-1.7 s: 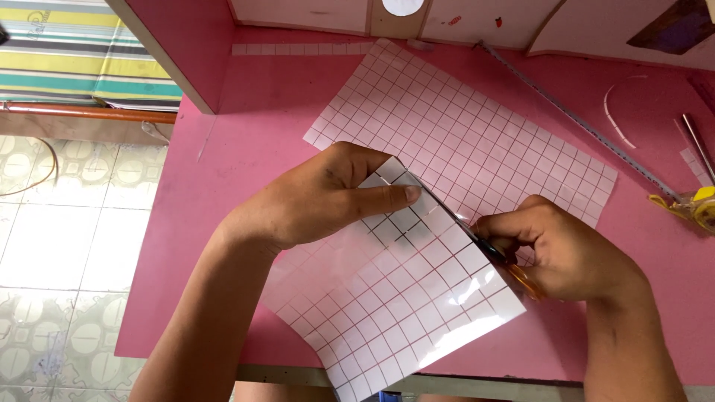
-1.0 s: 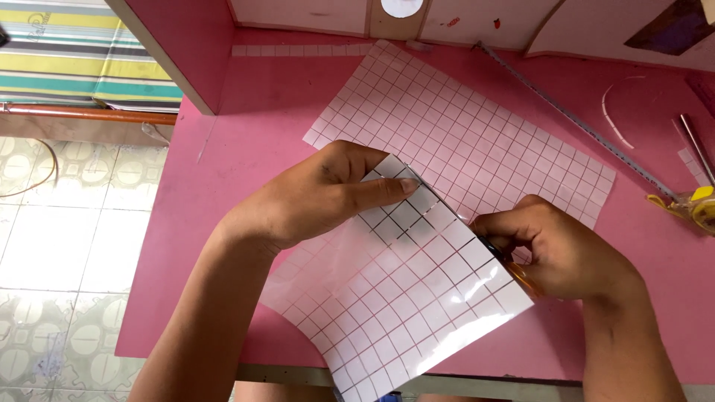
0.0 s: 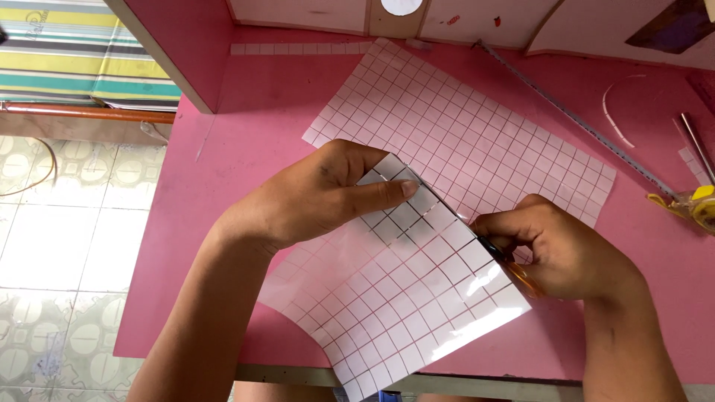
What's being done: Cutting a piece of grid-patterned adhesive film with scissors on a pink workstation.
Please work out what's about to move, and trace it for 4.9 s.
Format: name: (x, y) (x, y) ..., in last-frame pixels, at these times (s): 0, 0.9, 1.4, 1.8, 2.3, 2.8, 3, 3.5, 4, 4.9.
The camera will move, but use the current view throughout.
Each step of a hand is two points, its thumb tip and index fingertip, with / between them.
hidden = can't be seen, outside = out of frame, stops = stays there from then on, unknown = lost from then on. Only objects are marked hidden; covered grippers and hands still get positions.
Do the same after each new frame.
left hand: (418, 190)/(372, 210) (415, 196)/(400, 219) (414, 196)/(396, 218) (412, 197)/(398, 218) (412, 196)/(397, 219) (412, 196)/(402, 219) (411, 197)/(398, 220) (413, 179)/(349, 197) (419, 189)/(370, 216) (421, 189)/(384, 219)

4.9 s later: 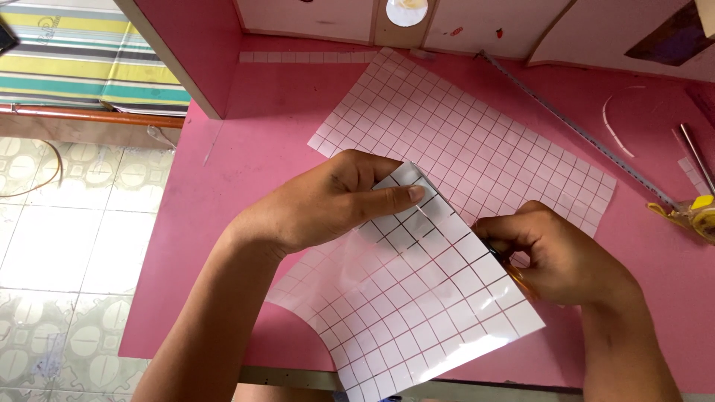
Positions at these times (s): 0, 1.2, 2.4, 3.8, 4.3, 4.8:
orange and black handled scissors: (486, 243) (485, 243) (475, 238) stops
left hand: (425, 194)/(389, 223) (424, 192)/(380, 217) (434, 196)/(372, 213) (434, 196)/(373, 214) (434, 196)/(371, 211) (434, 195)/(376, 213)
right hand: (505, 244)/(474, 271) (507, 257)/(482, 274) (475, 264)/(477, 273) (481, 259)/(473, 274) (492, 256)/(467, 273) (487, 261)/(476, 274)

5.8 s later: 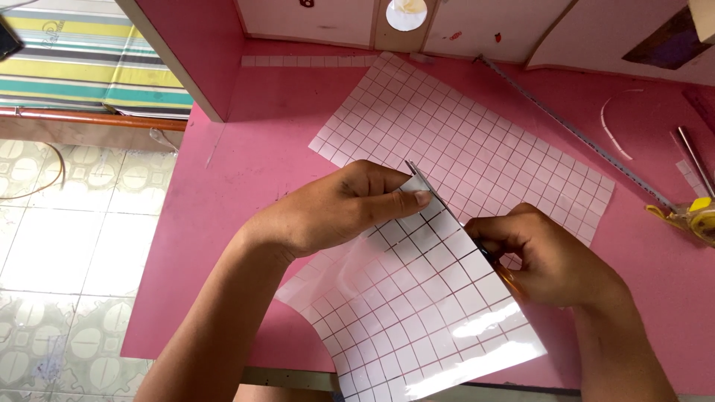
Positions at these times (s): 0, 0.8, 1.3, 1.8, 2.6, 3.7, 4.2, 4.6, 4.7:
small grid-patterned film sheet: (407, 300) (407, 301) (406, 301) (406, 303) (407, 307) (408, 298) (428, 202) (445, 201) (444, 201)
orange and black handled scissors: (471, 237) (471, 237) (471, 237) (471, 237) (471, 238) (471, 216) (572, 148) (608, 151) (610, 152)
left hand: (432, 197)/(371, 211) (433, 199)/(377, 217) (432, 198)/(380, 220) (433, 200)/(379, 221) (436, 204)/(378, 222) (436, 199)/(377, 219) (380, 111)/(362, 153) (387, 107)/(409, 127) (386, 107)/(412, 118)
right hand: (490, 255)/(465, 272) (469, 264)/(460, 273) (476, 266)/(459, 271) (486, 259)/(470, 274) (470, 264)/(463, 272) (482, 244)/(466, 247) (565, 163)/(537, 171) (516, 169)/(546, 155) (516, 167)/(545, 155)

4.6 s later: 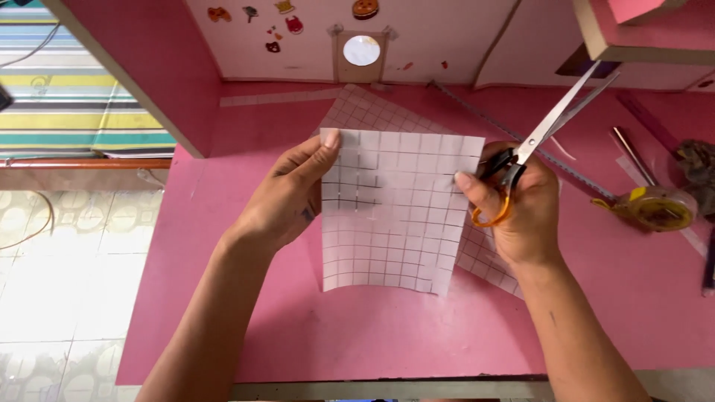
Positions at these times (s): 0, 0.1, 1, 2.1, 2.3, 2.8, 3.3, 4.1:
small grid-patterned film sheet: (394, 210) (395, 210) (386, 202) (449, 165) (455, 168) (421, 163) (329, 164) (328, 116)
orange and black handled scissors: (521, 156) (522, 157) (519, 155) (589, 144) (594, 147) (549, 139) (429, 196) (502, 89)
left hand: (335, 135)/(356, 150) (335, 136)/(359, 142) (326, 132)/(347, 132) (366, 183)/(387, 163) (368, 187)/(389, 165) (351, 163)/(355, 124) (295, 131)/(284, 127) (382, 166)/(367, 206)
right hand: (452, 177)/(475, 164) (452, 176)/(475, 164) (472, 174)/(471, 167) (534, 151)/(551, 139) (542, 151)/(557, 140) (510, 140)/(517, 140) (374, 223)/(407, 162) (439, 106)/(451, 100)

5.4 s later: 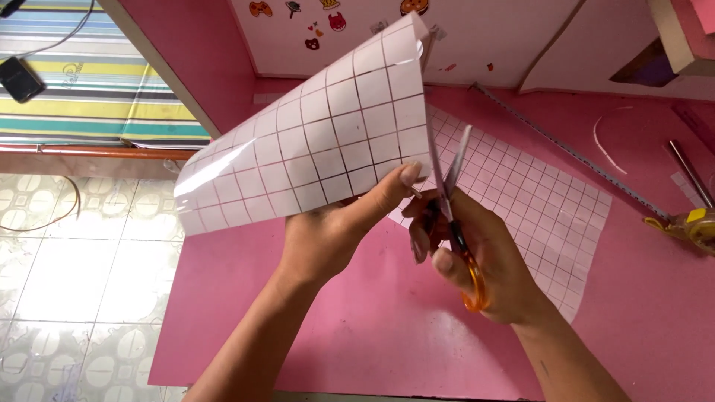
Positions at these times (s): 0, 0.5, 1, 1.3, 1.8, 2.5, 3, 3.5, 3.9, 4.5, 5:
small grid-patterned film sheet: (324, 143) (328, 145) (330, 151) (331, 153) (332, 154) (331, 156) (327, 155) (324, 154) (321, 154) stops
right hand: (436, 254)/(407, 214) (438, 259)/(406, 227) (436, 259)/(406, 227) (437, 258)/(406, 227) (437, 258)/(407, 229) (435, 257)/(407, 232) (432, 254)/(408, 234) (431, 256)/(407, 234) (429, 258)/(408, 236) stops

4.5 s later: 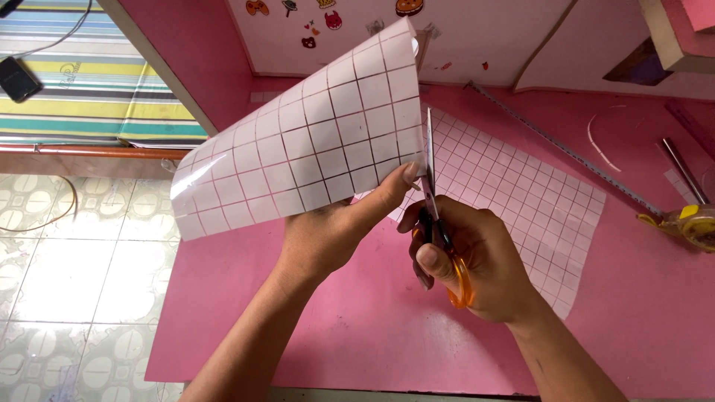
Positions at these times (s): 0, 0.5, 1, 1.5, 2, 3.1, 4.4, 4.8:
right hand: (421, 250)/(403, 233) (420, 250)/(405, 235) (416, 250)/(404, 237) (414, 249)/(409, 239) (412, 249)/(408, 240) (409, 253)/(409, 240) (407, 255)/(407, 241) (409, 262)/(412, 244)

